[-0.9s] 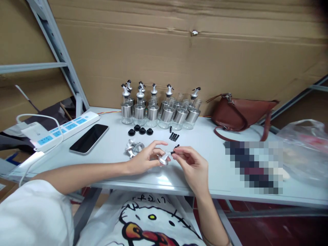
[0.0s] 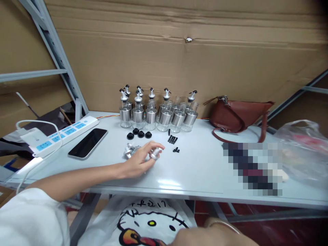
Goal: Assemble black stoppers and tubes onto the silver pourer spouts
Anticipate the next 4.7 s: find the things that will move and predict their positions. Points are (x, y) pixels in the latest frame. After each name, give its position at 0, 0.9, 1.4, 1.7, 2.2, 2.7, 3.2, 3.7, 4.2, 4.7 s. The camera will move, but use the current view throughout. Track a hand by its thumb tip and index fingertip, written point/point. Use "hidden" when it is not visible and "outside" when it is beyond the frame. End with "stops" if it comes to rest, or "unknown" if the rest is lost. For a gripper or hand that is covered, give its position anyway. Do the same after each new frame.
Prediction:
silver pourer spout: (155, 154) (164, 150) (170, 150) (172, 150) (167, 153) (161, 156) (160, 158) (159, 160) (159, 162) (159, 166)
black ribbed stopper: (130, 136) (130, 136) (130, 135) (149, 136) (158, 150) (155, 154) (155, 157) (154, 160) (155, 161) (153, 164)
left hand: (154, 158)/(163, 147) (160, 154)/(165, 135) (129, 136)/(132, 136) (147, 137)/(145, 135) (155, 154)/(157, 148) (154, 157)/(155, 155) (154, 158)/(155, 160) (156, 162)/(153, 164) (156, 165)/(150, 167) (155, 167)/(144, 165)

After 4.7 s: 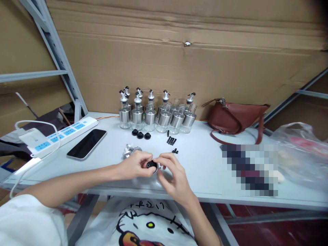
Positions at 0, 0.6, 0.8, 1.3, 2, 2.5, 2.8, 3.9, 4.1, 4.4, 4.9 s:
silver pourer spout: (158, 167) (157, 168) (156, 170) (155, 172) (156, 172) (162, 166) (163, 166) (162, 166) (160, 167) (156, 164) (154, 158)
black ribbed stopper: (152, 165) (158, 161) (155, 162) (154, 164) (155, 165) (157, 168) (158, 170) (157, 171) (157, 172) (155, 171) (151, 162)
small black spout cap: hidden (155, 181) (155, 184) (155, 184) (156, 184) (168, 159) (169, 157) (164, 159) (162, 158) (156, 155) (156, 149)
thin black tube: (168, 133) (168, 133) (168, 133) (168, 133) (168, 133) (168, 133) (168, 133) hidden hidden (156, 145) (158, 152)
left hand: (154, 168)/(144, 167) (157, 178)/(155, 160) (155, 177)/(154, 164) (154, 174)/(150, 172) (154, 173)/(147, 175) (157, 171)/(154, 165) (156, 172)/(164, 170) (157, 175)/(165, 172) (158, 176)/(165, 167) (157, 176)/(162, 168) (152, 164)/(158, 160)
right hand: (159, 169)/(154, 162) (157, 169)/(159, 160) (156, 170)/(157, 163) (156, 172)/(156, 173) (158, 170)/(157, 175) (165, 161)/(166, 178) (164, 161)/(165, 176) (166, 131)/(168, 135) (164, 134)/(165, 137) (156, 145)/(156, 147) (157, 147)/(155, 147)

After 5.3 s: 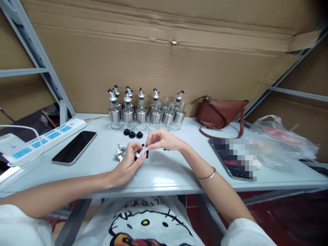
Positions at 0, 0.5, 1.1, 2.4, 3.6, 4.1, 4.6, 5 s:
silver pourer spout: (142, 152) (144, 153) (143, 153) (140, 149) (138, 145) stops
thin black tube: (147, 154) (150, 151) (150, 151) (146, 149) (141, 143) (142, 143) (143, 145) (143, 147)
left hand: (142, 154)/(140, 150) (144, 155)/(144, 146) (144, 154)/(145, 146) (142, 148)/(139, 140) (141, 142)/(138, 141) (140, 143)/(138, 141) stops
right hand: (147, 150)/(149, 147) (146, 147)/(147, 144) (146, 147)/(147, 145) (142, 145)/(143, 144) (143, 146)/(136, 140) (140, 147)/(141, 141) (139, 142)/(141, 141) (141, 144)/(142, 141)

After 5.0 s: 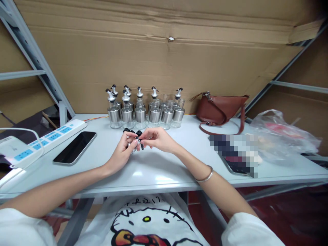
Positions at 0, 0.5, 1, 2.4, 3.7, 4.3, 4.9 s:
silver pourer spout: (137, 144) (136, 144) (136, 143) (135, 147) (136, 139) stops
right hand: (140, 143)/(141, 140) (140, 143)/(140, 139) (140, 144)/(140, 138) (139, 152)/(142, 144) (140, 146)/(143, 138) stops

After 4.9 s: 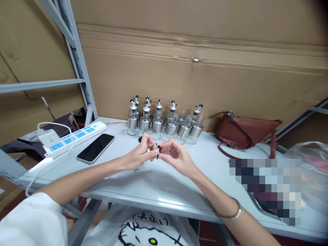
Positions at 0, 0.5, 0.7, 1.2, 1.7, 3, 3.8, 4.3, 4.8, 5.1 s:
silver pourer spout: (155, 149) (165, 105) (160, 104) (159, 108) stops
thin black tube: (158, 152) (170, 101) (164, 100) (162, 103) (161, 104) hidden hidden hidden hidden hidden
small black spout cap: hidden hidden hidden hidden hidden hidden hidden (180, 160) (175, 147) (168, 150)
left hand: (159, 149)/(150, 146) (161, 124)/(155, 111) (162, 119)/(158, 104) (160, 117)/(160, 109) (160, 117)/(161, 110) (157, 155)/(161, 149) (157, 157)/(162, 150) (159, 158)/(162, 153) (160, 162)/(162, 155) (160, 166)/(163, 159)
right hand: (157, 159)/(161, 149) (169, 104)/(170, 100) (164, 104)/(163, 100) (162, 108)/(160, 104) (163, 108)/(157, 105) (154, 154)/(159, 152) (184, 149)/(183, 150) (183, 162)/(178, 160) (176, 148)/(175, 147) (168, 152)/(169, 149)

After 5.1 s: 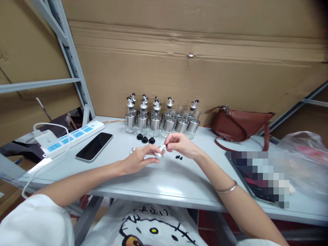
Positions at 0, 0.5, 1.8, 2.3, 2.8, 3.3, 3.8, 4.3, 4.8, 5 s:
silver pourer spout: (160, 150) (161, 150) (163, 143) (162, 138) (158, 144) (156, 147) (159, 144) (157, 148) stops
black ribbed stopper: (145, 139) (145, 139) (145, 139) (152, 138) (153, 143) (152, 148) (154, 144) (155, 153) stops
small black spout cap: (166, 146) (168, 146) (170, 142) hidden hidden hidden hidden hidden (159, 142) (160, 142)
thin black tube: hidden hidden hidden hidden hidden hidden hidden hidden (179, 148) (179, 141)
left hand: (158, 161)/(161, 154) (158, 161)/(163, 154) (145, 140)/(149, 137) (151, 137)/(150, 135) (155, 145)/(151, 142) (154, 150)/(153, 149) (155, 148)/(154, 142) (158, 160)/(159, 151) stops
right hand: (166, 147)/(166, 145) (169, 146)/(169, 147) (167, 145)/(168, 142) (164, 140)/(164, 138) (163, 147)/(158, 150) (155, 149)/(160, 151) (159, 145)/(163, 142) (161, 149)/(162, 144) (182, 145)/(183, 146) (179, 139)/(181, 141)

